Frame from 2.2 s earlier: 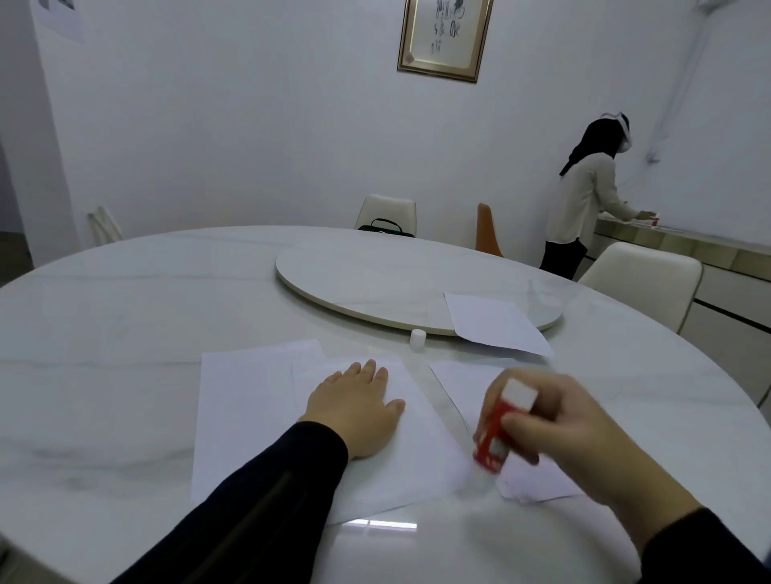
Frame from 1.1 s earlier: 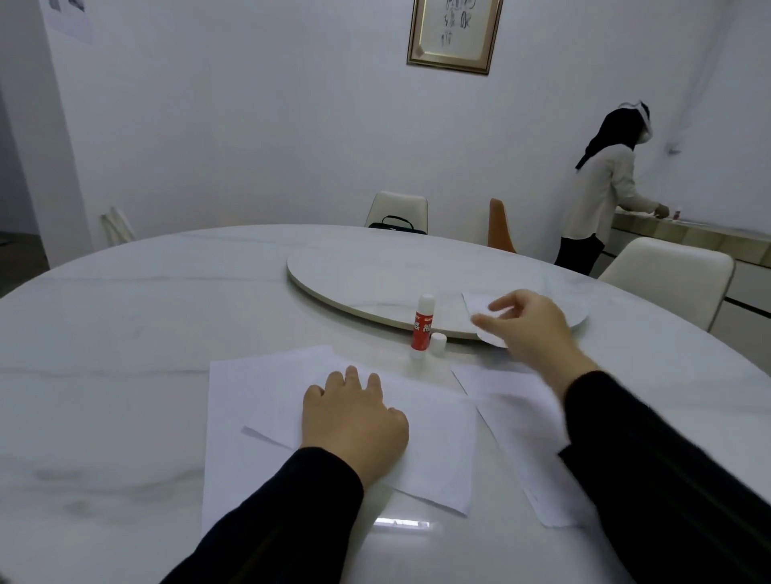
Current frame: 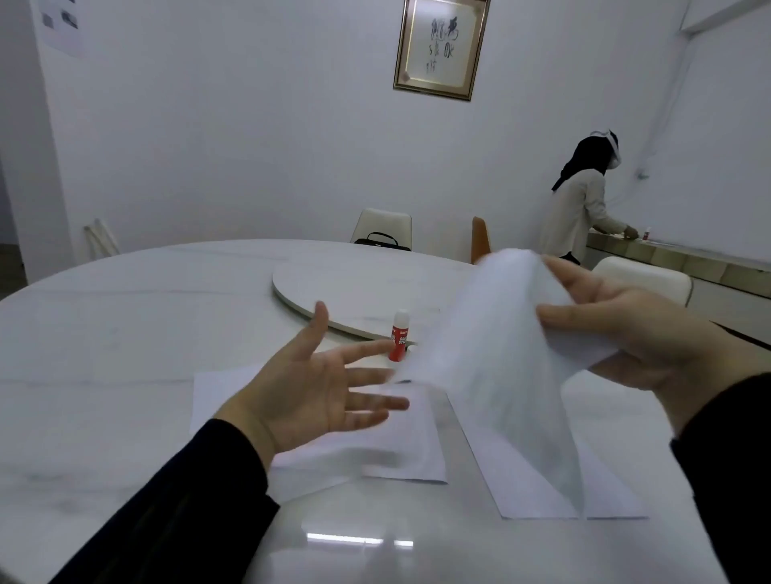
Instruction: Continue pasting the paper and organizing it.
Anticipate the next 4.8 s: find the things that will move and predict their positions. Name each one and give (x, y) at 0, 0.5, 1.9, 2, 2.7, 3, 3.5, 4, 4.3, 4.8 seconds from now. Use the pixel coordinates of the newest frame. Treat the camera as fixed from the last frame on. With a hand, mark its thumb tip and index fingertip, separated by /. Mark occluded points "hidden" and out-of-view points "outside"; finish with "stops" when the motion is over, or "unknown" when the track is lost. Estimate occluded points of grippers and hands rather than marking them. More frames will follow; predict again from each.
white paper sheet: (223, 397) (223, 397) (223, 397) (223, 397) (223, 397) (223, 397) (223, 397) (223, 397) (223, 397) (306, 436)
white paper sheet: (512, 361) (375, 373) (347, 419) (348, 420) (351, 427) (360, 431) (354, 435) (353, 435) (359, 426) (513, 309)
left hand: (342, 298)/(400, 342) (309, 354)/(303, 328) (253, 405)/(266, 413) (254, 407)/(267, 415) (260, 401)/(273, 409) (351, 397)/(352, 363) (323, 398)/(317, 366) (303, 396)/(294, 365) (293, 384)/(265, 359) (345, 406)/(314, 385)
right hand: (546, 326)/(499, 273) (433, 366)/(448, 330) (410, 424)/(409, 419) (411, 426)/(411, 420) (418, 419)/(410, 394) (364, 413)/(370, 377) (375, 409)/(395, 379) (383, 413)/(411, 376) (401, 401)/(416, 396) (541, 368)/(533, 348)

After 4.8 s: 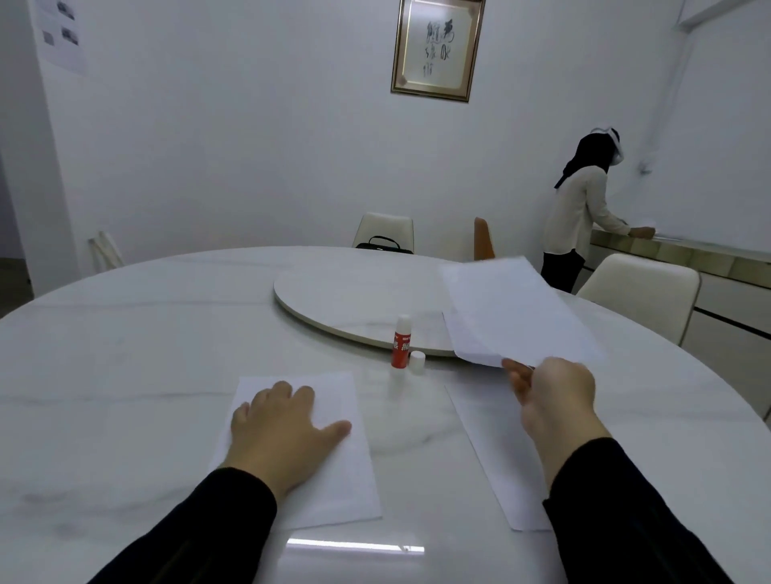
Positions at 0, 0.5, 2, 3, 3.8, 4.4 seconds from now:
red and white glue stick: (401, 344) (401, 344) (385, 375) (456, 348) (389, 375) (396, 383)
white paper sheet: (307, 448) (315, 446) (282, 426) (329, 438) (345, 455) (345, 455)
white paper sheet: (516, 313) (495, 349) stops
left hand: (347, 415)/(316, 394) (362, 423)/(361, 388) (350, 408)/(361, 378) (362, 421)/(359, 391) (365, 411)/(359, 376) (365, 411)/(361, 376)
right hand: (547, 371)/(539, 350) (454, 354)/(465, 355) (376, 377)/(375, 371) (465, 332)/(456, 334) (383, 379)/(376, 362) (391, 384)/(385, 377)

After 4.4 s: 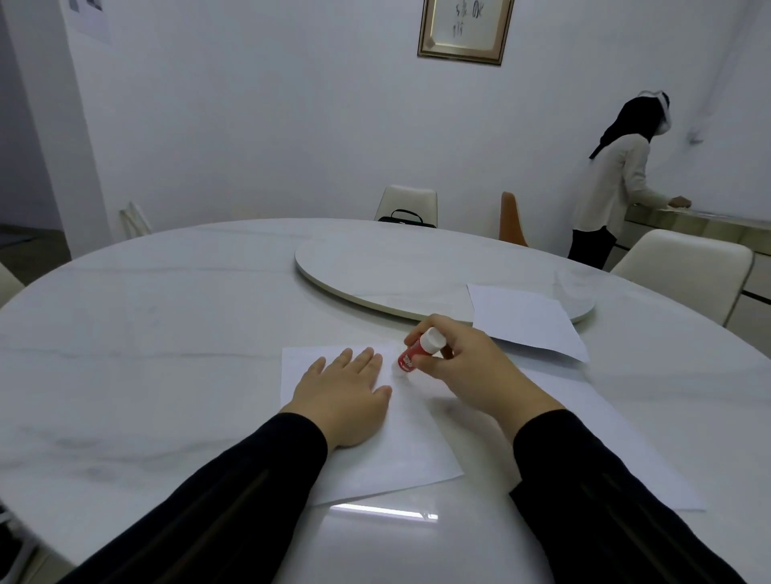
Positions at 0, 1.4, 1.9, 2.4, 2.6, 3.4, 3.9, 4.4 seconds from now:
red and white glue stick: (418, 352) (445, 333) (437, 365) (475, 350) (506, 319) (422, 346) (457, 385) (487, 369)
white paper sheet: (365, 421) (365, 421) (365, 421) (331, 397) (348, 406) (389, 442) (389, 442) (365, 425)
left hand: (385, 380)/(381, 345) (404, 375)/(403, 346) (402, 379)/(400, 348) (398, 393)/(415, 363) (374, 345)/(357, 342) (391, 376)/(389, 345) (386, 376)/(387, 346) (359, 365)/(348, 331)
right hand: (413, 353)/(407, 345) (438, 328)/(439, 322) (428, 361)/(433, 359) (471, 344)/(475, 339) (513, 300)/(524, 306) (410, 350)/(407, 339) (453, 379)/(452, 383) (496, 376)/(486, 361)

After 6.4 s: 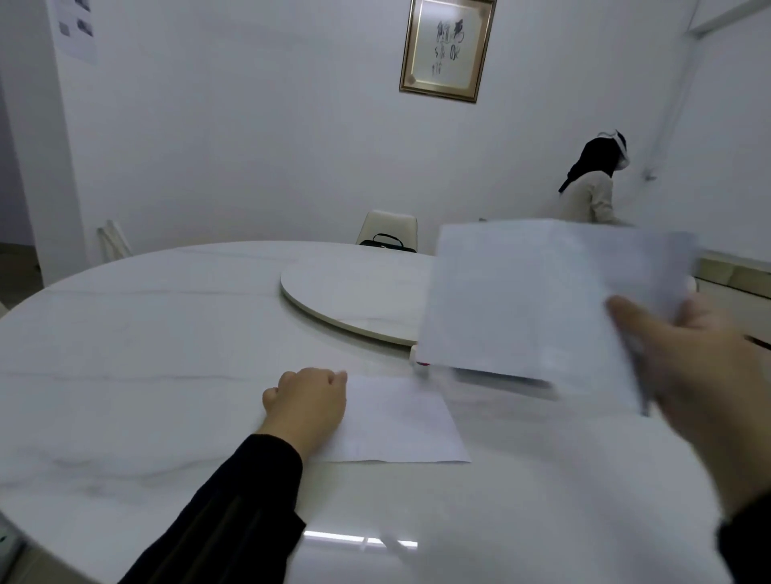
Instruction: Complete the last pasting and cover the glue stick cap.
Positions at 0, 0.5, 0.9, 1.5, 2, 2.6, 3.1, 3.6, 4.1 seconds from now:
white paper sheet: (367, 419) (366, 446) (366, 446) (366, 446) hidden hidden hidden hidden hidden
white paper sheet: (548, 307) (398, 368) (371, 386) (366, 400) (367, 408) (368, 414) (364, 415) (365, 417) (370, 418)
left hand: (331, 370)/(340, 390) (316, 343)/(308, 329) (296, 386)/(305, 384) (293, 400)/(296, 400) (294, 414)/(297, 412) (294, 416)/(297, 416) (292, 416)/(295, 416) (312, 385)/(307, 380) (353, 397)/(339, 365)
right hand: (626, 260)/(619, 280) (432, 368)/(428, 349) (437, 373)/(457, 326) (429, 395)/(424, 384) (429, 404)/(424, 399) (431, 405)/(421, 402) (429, 405)/(419, 405) (429, 383)/(430, 377) (388, 398)/(405, 370)

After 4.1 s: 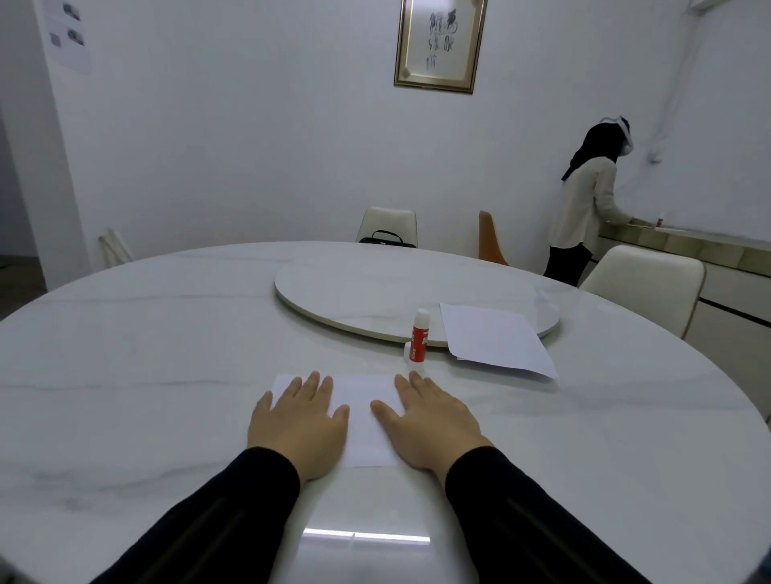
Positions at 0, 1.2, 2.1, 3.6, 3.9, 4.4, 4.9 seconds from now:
red and white glue stick: (419, 338) (419, 338) (419, 338) (419, 338) (415, 329) (366, 309) (360, 326)
white paper sheet: (496, 338) (533, 335) (362, 384) (369, 413) (354, 414) stops
white paper sheet: (361, 420) (378, 426) (378, 426) hidden hidden hidden hidden
left hand: (341, 399)/(328, 367) (339, 398)/(318, 364) (284, 371)/(280, 331) (295, 394)/(314, 387) (289, 388)/(311, 384) (375, 302)/(390, 317) (369, 317)/(383, 322)
right hand: (378, 399)/(397, 369) (561, 347)/(552, 345) (433, 364)/(433, 343) (430, 390)/(440, 377) (401, 340)/(429, 329) (377, 319)/(358, 333) (365, 353)/(360, 353)

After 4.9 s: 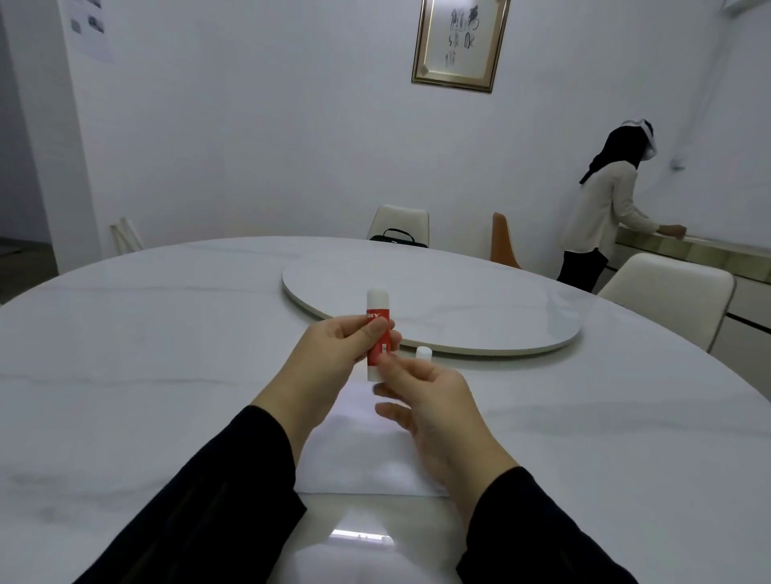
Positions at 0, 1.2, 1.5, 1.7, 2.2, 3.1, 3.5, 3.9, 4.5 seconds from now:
red and white glue stick: (378, 335) (364, 332) (371, 334) (369, 336) (370, 335) (369, 361) (379, 360) (388, 370) (383, 373)
small white glue cap: (424, 354) (424, 354) (424, 354) (424, 354) (424, 354) (420, 357) (425, 302) (398, 325) (398, 323)
left hand: (382, 319)/(397, 325) (363, 312)/(379, 311) (368, 314)/(386, 317) (366, 314)/(383, 319) (369, 314)/(385, 317) (373, 340)/(396, 352) (383, 348)/(408, 350) (387, 346)/(413, 352) (396, 346)/(422, 351)
right hand: (377, 359)/(370, 359) (385, 348)/(363, 366) (373, 364)/(369, 348) (380, 363)/(362, 362) (376, 363)/(387, 353) (431, 358)/(414, 349) (425, 292)/(429, 274) (382, 307)/(397, 318) (389, 298)/(386, 307)

